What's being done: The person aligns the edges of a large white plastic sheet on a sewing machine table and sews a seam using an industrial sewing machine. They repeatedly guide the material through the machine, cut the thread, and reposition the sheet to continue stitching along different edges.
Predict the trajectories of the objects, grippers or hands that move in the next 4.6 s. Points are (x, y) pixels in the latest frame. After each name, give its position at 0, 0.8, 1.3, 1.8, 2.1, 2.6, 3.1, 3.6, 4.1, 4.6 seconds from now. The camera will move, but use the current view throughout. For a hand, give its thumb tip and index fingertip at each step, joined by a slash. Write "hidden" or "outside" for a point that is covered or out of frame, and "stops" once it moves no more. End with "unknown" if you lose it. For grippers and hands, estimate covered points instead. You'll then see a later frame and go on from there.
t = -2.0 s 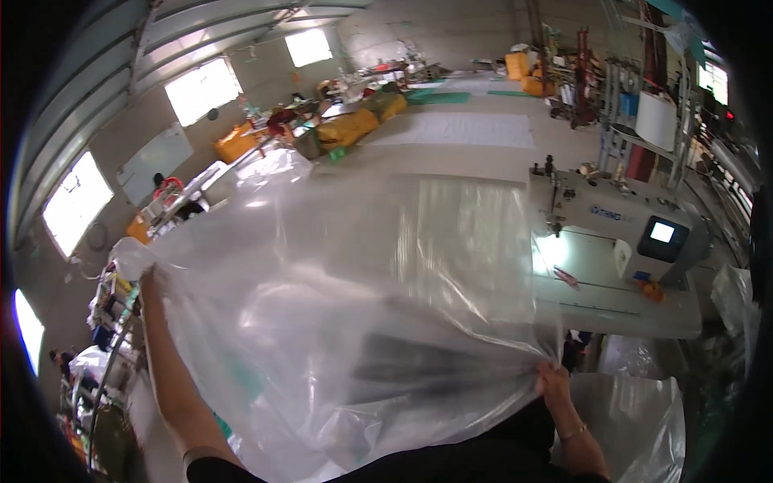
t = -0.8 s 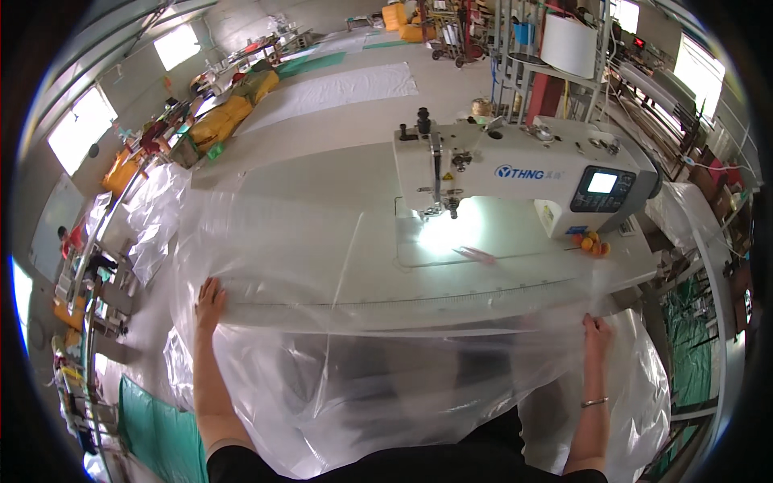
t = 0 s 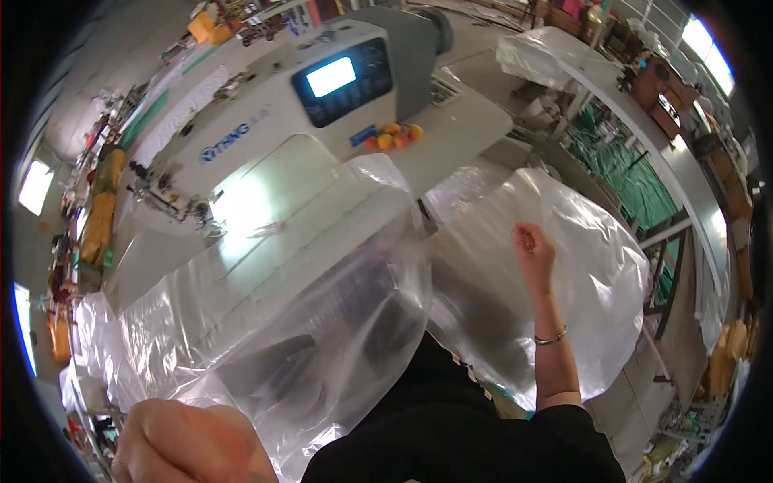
large translucent plastic sheet: (537, 278) (537, 278) (537, 278) (557, 274) (561, 276) (565, 286) (564, 282) (562, 280) (572, 288) (590, 298)
right hand: (515, 233)/(519, 227) (567, 450)/(549, 449) (499, 272)/(518, 232) (599, 306)/(594, 298) (547, 372)/(544, 355) (489, 295)/(498, 305) (494, 303)/(496, 309) (494, 305)/(500, 312) (527, 295)/(527, 306) (478, 324)/(484, 327)

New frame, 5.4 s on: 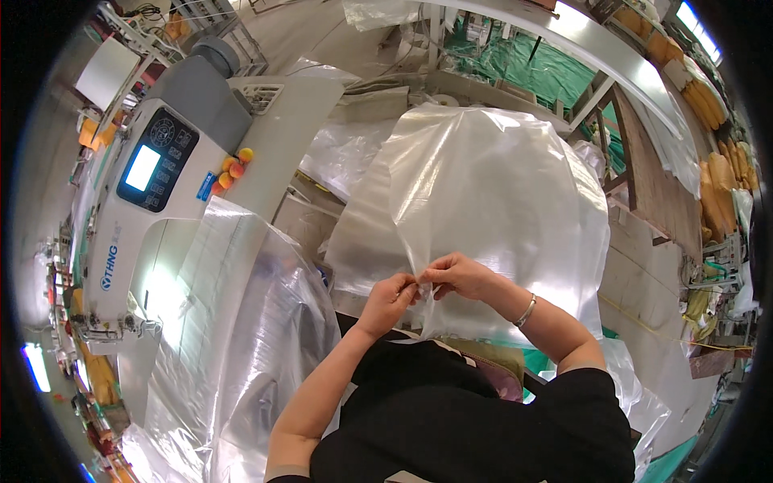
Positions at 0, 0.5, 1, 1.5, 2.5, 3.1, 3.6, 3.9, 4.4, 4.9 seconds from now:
large translucent plastic sheet: (236, 350) (236, 350) (236, 350) (236, 350) (236, 350) (236, 350) (236, 350) (236, 350) (236, 350) (232, 402)
large translucent plastic sheet: (489, 217) (486, 214) (472, 230) (473, 155) (433, 280) (158, 479) (230, 450) (237, 444) (230, 416) (242, 381)
left hand: (415, 286)/(419, 286) (416, 286)/(418, 289) (378, 280)/(378, 294) (342, 202)/(353, 191) (402, 366)/(401, 361) unknown
right hand: (424, 273)/(421, 283) (422, 274)/(420, 285) (523, 193)/(517, 199) (572, 207)/(560, 212) (477, 224)/(484, 200) (527, 191)/(530, 174) (299, 292)/(303, 285) (277, 317)/(290, 290) (265, 289)/(281, 281) (267, 226)/(269, 202)

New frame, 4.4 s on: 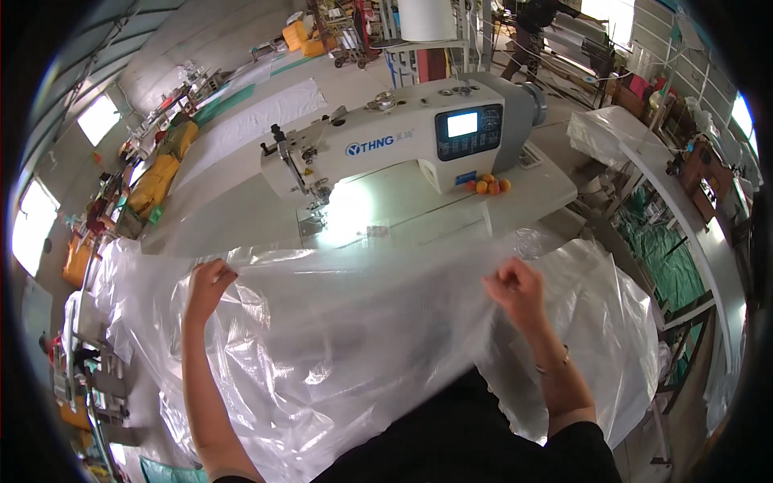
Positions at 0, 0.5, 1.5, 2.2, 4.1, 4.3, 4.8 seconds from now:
large translucent plastic sheet: (338, 362) (354, 327) (268, 370) (268, 358) (278, 349) (282, 349) (270, 344)
large translucent plastic sheet: (338, 338) (350, 321) (279, 354) (276, 356) (287, 350) (290, 349) (276, 344)
left hand: (235, 277)/(231, 279) (275, 265)/(269, 264) (266, 289)/(251, 261) (313, 244)/(309, 259) (334, 235)/(331, 249) (336, 240)/(326, 241) (347, 261)/(338, 248)
right hand: (483, 279)/(498, 283) (480, 240)/(493, 227) (337, 263)/(346, 257) (335, 289)/(326, 255) (344, 260)/(336, 245) (350, 270)/(345, 257) (355, 252)/(356, 254)

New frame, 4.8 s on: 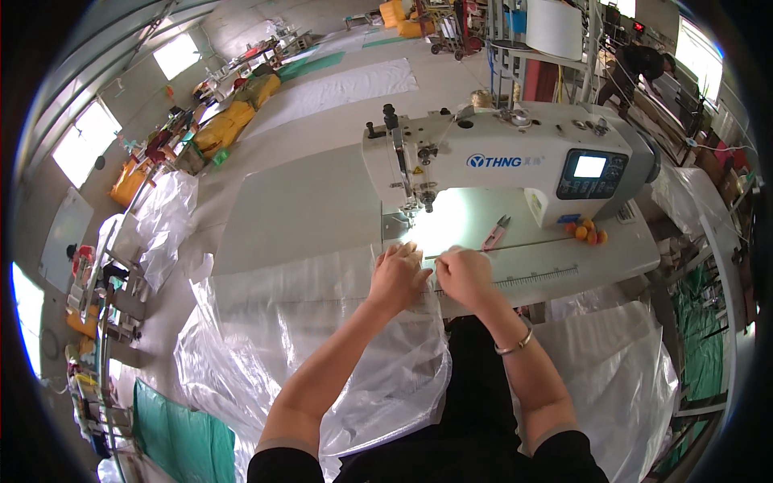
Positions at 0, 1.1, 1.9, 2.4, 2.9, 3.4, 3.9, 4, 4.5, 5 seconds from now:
large translucent plastic sheet: (326, 350) (311, 336) (310, 335) (315, 342) (292, 369) (288, 374) (303, 382) (302, 379) (300, 364) (293, 349)
large translucent plastic sheet: (326, 338) (311, 318) (310, 317) (321, 325) (296, 345) (293, 356) (308, 364) (308, 361) (305, 352) (298, 338)
left hand: (427, 272)/(420, 254) (418, 262)/(413, 237) (415, 263)/(413, 240) (403, 375)/(391, 325) (376, 440)/(363, 407) (324, 428)/(338, 408) (402, 433)/(412, 414) (409, 425)/(409, 416) (429, 429)/(417, 429) (413, 417)/(402, 418)
right hand: (439, 265)/(438, 267) (437, 198)/(436, 203) (437, 196)/(435, 210) (436, 346)/(428, 338) outside/(348, 472) (376, 410)/(377, 407) (407, 452)/(407, 445) (401, 452)/(404, 445) (391, 383)/(386, 390) (422, 302)/(426, 288)

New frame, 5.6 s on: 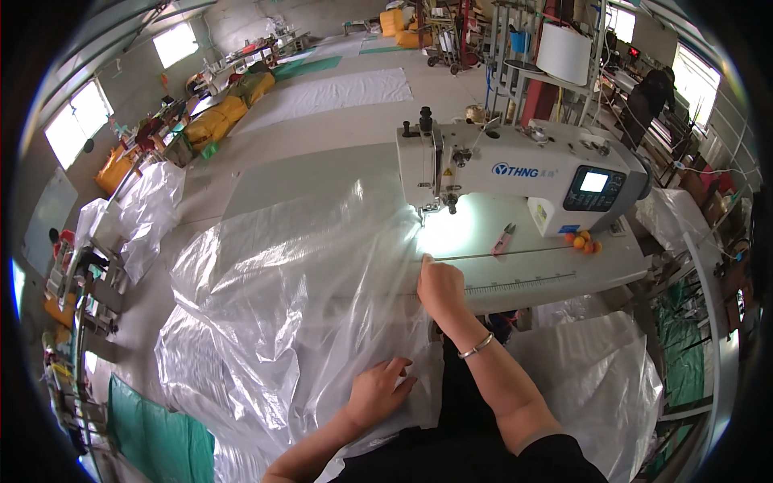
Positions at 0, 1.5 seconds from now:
left hand: (413, 382)/(407, 366) (318, 412)/(310, 402)
right hand: (422, 274)/(429, 262) (365, 417)/(362, 411)

